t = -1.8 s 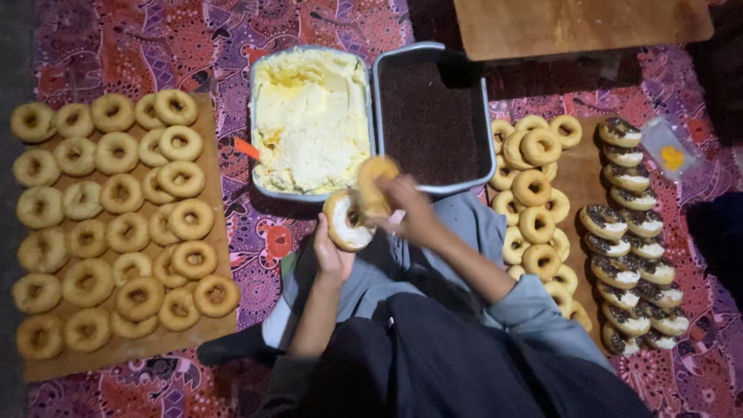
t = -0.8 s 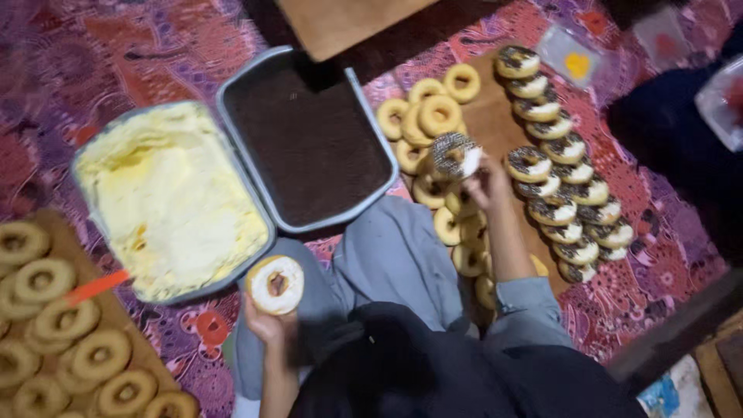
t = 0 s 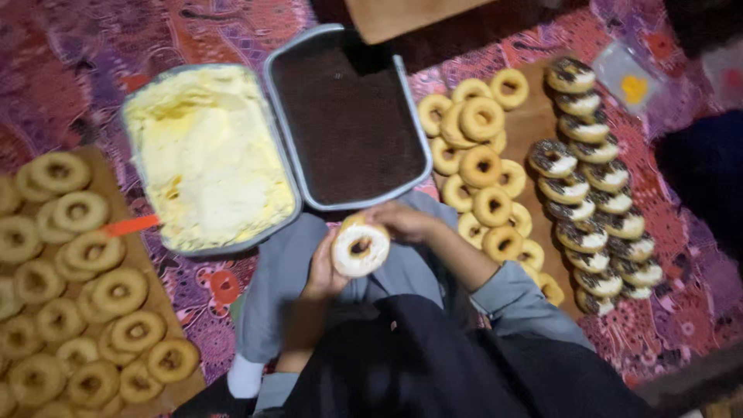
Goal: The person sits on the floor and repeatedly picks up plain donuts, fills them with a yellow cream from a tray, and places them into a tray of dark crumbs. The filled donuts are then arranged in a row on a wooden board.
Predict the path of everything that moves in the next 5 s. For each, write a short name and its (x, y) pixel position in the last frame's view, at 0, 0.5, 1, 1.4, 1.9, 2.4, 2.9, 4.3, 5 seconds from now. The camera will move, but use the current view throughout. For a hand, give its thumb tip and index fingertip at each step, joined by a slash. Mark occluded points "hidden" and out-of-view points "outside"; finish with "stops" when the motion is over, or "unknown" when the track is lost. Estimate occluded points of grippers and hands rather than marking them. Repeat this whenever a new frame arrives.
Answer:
ring donut: (360, 247) (331, 163) (501, 155) (557, 121) (551, 123) stops
ring donut: (509, 87) (509, 87) (509, 87) (509, 87) (523, 73) (371, 210) (202, 225) (208, 281) (382, 159)
ring donut: (482, 118) (482, 118) (482, 118) (482, 118) (482, 118) (348, 228) (230, 275) (237, 270) (294, 254)
left hand: (330, 231)/(349, 225) (286, 247)/(299, 237) (275, 249)/(291, 235) (285, 241)/(301, 227) (288, 241)/(305, 226) (335, 252)/(329, 226) (193, 294)/(216, 258) (211, 275)/(229, 248) (265, 261)/(283, 242)
right hand: (375, 208)/(364, 209) (338, 166)/(339, 154) (526, 154)/(518, 145) (568, 123)/(578, 112) (517, 77)/(527, 74) (377, 217)/(379, 195) (230, 241)/(217, 228) (268, 274)/(237, 266) (409, 151)/(394, 139)

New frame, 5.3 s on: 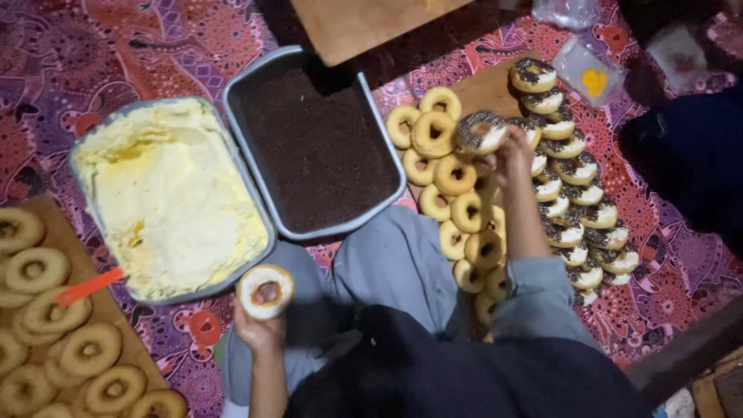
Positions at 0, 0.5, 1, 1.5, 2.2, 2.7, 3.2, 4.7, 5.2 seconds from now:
ring donut: (481, 132) (500, 107) stops
ring donut: (265, 291) (301, 273) (325, 175) (385, 182) (551, 84) hidden hidden (517, 102) (517, 102)
ring donut: hidden hidden hidden hidden hidden (500, 278) (505, 252) (480, 205) (480, 205)
ring donut: hidden hidden hidden hidden hidden (529, 287) (529, 287) (411, 259) (213, 262)
ring donut: hidden hidden hidden hidden hidden hidden hidden (426, 269) (213, 308)
left hand: (233, 301)/(252, 286) (271, 279)/(290, 265) (272, 282)/(284, 271) (262, 287)/(277, 270) (261, 279)/(279, 261) (257, 278)/(278, 262) (257, 288)/(274, 275) (332, 312)/(325, 280) (173, 323)/(197, 290)
right hand: (502, 138)/(505, 128) (486, 152)/(485, 146) (330, 179)/(328, 172) (410, 163)/(394, 164) (538, 95)/(538, 93) (573, 280)/(567, 283) (497, 253)/(512, 256) (423, 274)/(434, 259) (222, 277)/(208, 262)

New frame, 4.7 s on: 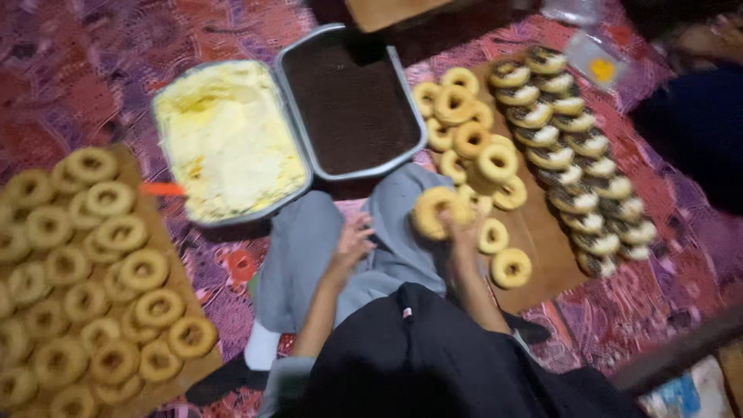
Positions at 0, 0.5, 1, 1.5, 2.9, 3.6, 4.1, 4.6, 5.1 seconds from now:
ring donut: (439, 211) (269, 188) (262, 149) (267, 154) (364, 139) (515, 227) (563, 284) stops
ring donut: (453, 216) (265, 226) (262, 226) (267, 219) (323, 223) (315, 224) (317, 224) (368, 234) (360, 140)
left hand: (364, 240)/(360, 216) (229, 231)/(251, 211) (222, 237)/(238, 214) (235, 231)/(251, 210) (294, 230)/(311, 215) (291, 227)/(306, 213) (295, 224)/(310, 210) (341, 216)/(347, 213) (296, 212)/(310, 203)
right hand: (449, 218)/(461, 209) (275, 196)/(266, 181) (257, 182)/(243, 168) (259, 178)/(244, 163) (363, 137)/(360, 127) (532, 235)/(528, 223) (605, 286)/(597, 281) (394, 207)/(380, 204) (353, 148)/(354, 140)

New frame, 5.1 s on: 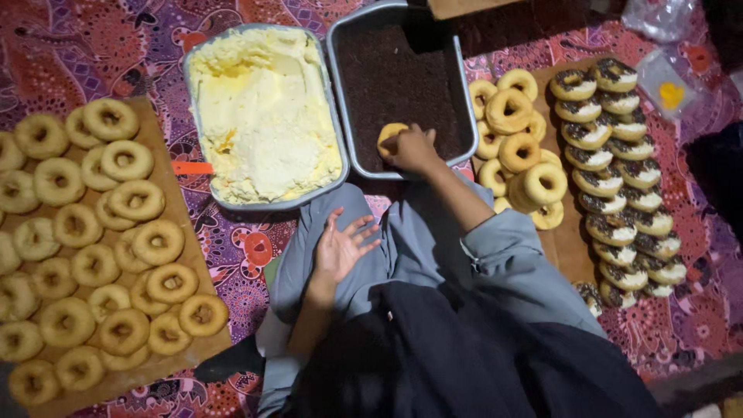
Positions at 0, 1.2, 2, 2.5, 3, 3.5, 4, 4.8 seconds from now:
ring donut: (394, 140) (586, 274) stops
ring donut: (539, 285) (539, 285) (422, 237) (316, 136) (264, 205) (261, 228) (270, 229) (329, 185)
ring donut: (523, 251) (523, 251) (394, 228) (288, 230) (280, 221) (276, 231) (280, 231) (300, 221)
left hand: (330, 220)/(343, 211) (336, 223)/(353, 216) (391, 243)/(387, 216) (280, 239)/(276, 223) (245, 230)/(265, 208) (244, 234)/(263, 211) (250, 236)/(263, 213) (260, 235)/(283, 207)
right hand: (388, 149)/(388, 140) (578, 286)/(580, 293) (432, 236)/(424, 216) (321, 141)/(323, 135) (281, 215)/(269, 195) (279, 222)/(266, 204) (292, 235)/(273, 215) (323, 220)/(315, 194)

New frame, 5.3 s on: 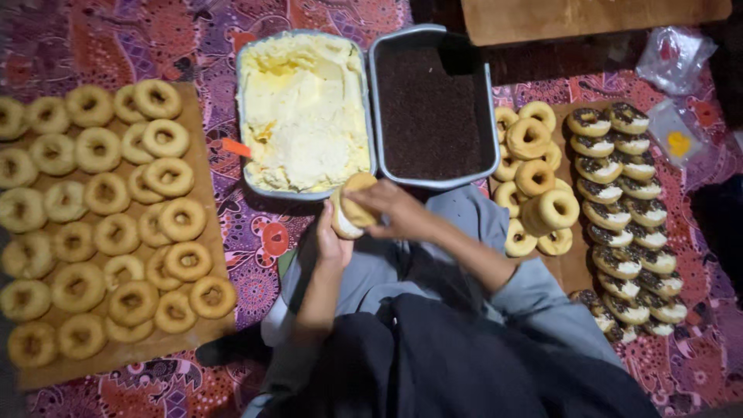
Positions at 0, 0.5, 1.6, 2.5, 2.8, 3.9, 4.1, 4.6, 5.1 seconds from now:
ring donut: (558, 209) (558, 209) (558, 209) (558, 209) (558, 209) (558, 209) (558, 209) (558, 209) (530, 200)
ring donut: (542, 216) (542, 216) (542, 216) (542, 216) (542, 216) (542, 216) (542, 216) (542, 216) (513, 209)
ring donut: (361, 197) (424, 145) (550, 331) hidden hidden hidden hidden hidden (556, 336)
ring donut: (345, 217) (377, 221) (371, 224) (394, 234) (417, 234) (550, 275) (556, 303) (556, 306) (556, 310)
left hand: (325, 206)/(343, 192) (352, 217)/(370, 208) (350, 216)/(369, 205) (372, 220)/(397, 219) (390, 213)/(412, 218) (351, 199)/(378, 201) (355, 200)/(382, 202) (352, 200)/(380, 201) (363, 210)/(384, 208)
right hand: (378, 227)/(361, 192) (429, 153)/(426, 144) (578, 336)/(576, 329) (530, 296)/(573, 303) (446, 213)/(431, 207) (568, 285)/(568, 274) (573, 313)/(576, 307) (575, 267)/(569, 267) (520, 201)/(543, 195)

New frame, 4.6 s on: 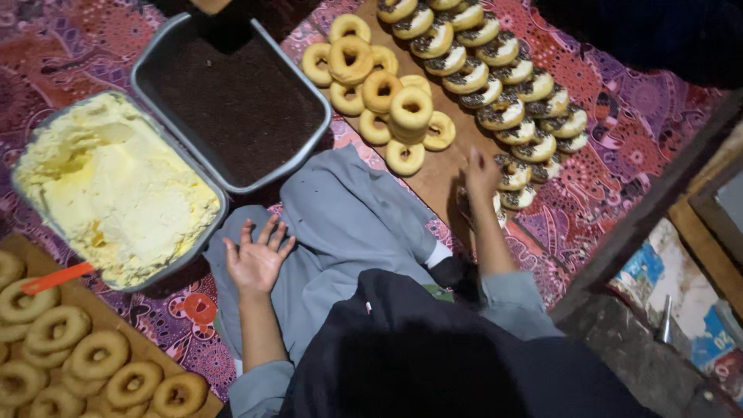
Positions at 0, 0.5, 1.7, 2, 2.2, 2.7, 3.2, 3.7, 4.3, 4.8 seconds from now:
ring donut: (411, 108) (379, 128) (136, 217) (137, 231) (152, 291) (217, 182) (272, 143) (474, 155) (486, 160) (486, 160)
ring donut: (407, 127) (376, 144) (202, 276) (204, 281) (199, 290) (219, 260) (250, 253) (246, 245) (327, 235) (261, 143)
left hand: (223, 238)/(249, 221) (236, 242)/(258, 224) (174, 303)/(182, 277) (185, 303)/(184, 281) (174, 306)/(182, 275) (190, 276)/(204, 247) (220, 266)/(238, 239) (217, 258)/(234, 230) (293, 219)/(315, 214) (232, 244)/(246, 230)
right hand: (473, 153)/(470, 155) (376, 132)/(394, 112) (168, 247)/(147, 240) (172, 261)/(154, 254) (187, 274)/(158, 271) (235, 180)/(217, 166) (283, 138)/(271, 135) (491, 157)/(496, 146) (357, 183)/(342, 193) (259, 155)/(255, 143)

